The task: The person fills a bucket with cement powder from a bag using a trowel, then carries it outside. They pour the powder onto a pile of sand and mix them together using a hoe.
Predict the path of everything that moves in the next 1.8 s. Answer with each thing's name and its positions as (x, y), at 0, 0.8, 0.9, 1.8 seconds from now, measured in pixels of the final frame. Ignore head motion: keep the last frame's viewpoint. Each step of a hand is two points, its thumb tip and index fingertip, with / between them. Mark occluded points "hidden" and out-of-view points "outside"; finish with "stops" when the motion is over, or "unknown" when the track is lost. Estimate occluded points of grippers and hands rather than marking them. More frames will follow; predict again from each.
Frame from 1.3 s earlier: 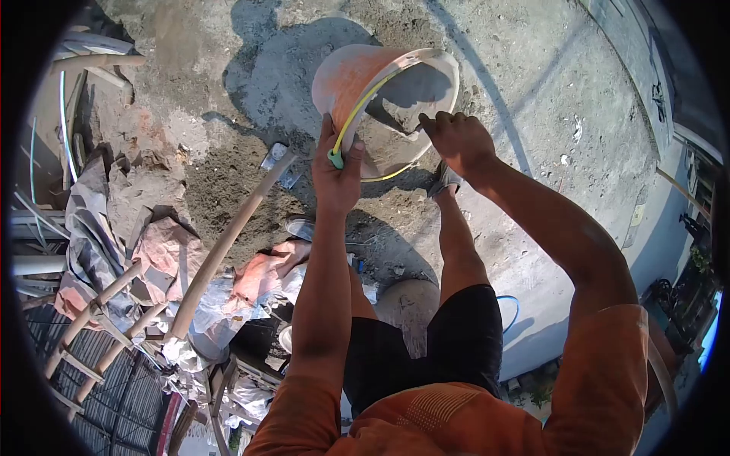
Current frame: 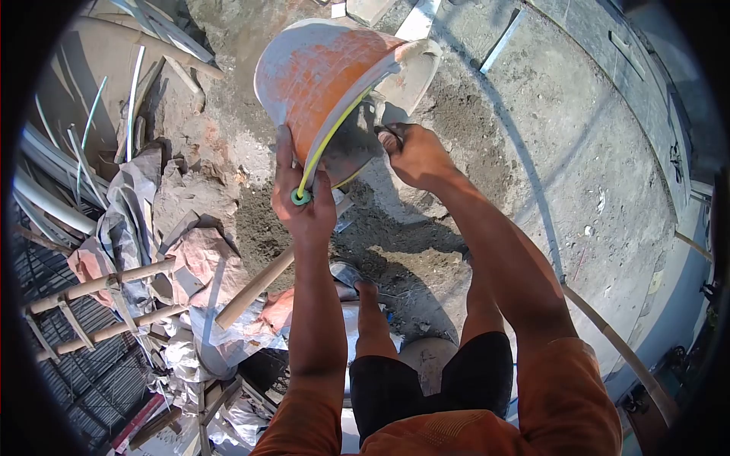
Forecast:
orange bucket with yellow handle: (331, 97) (305, 84) (295, 79) (287, 53)
trowel with wooden handle: (380, 128) (423, 86) (418, 73) (375, 52)
left hand: (318, 165)/(315, 161) (259, 166)/(231, 140) (253, 158)/(220, 129) (253, 116)/(234, 110)
right hand: (386, 137)/(394, 138) (407, 94)/(415, 80) (404, 79)/(414, 61) (371, 65)/(377, 45)

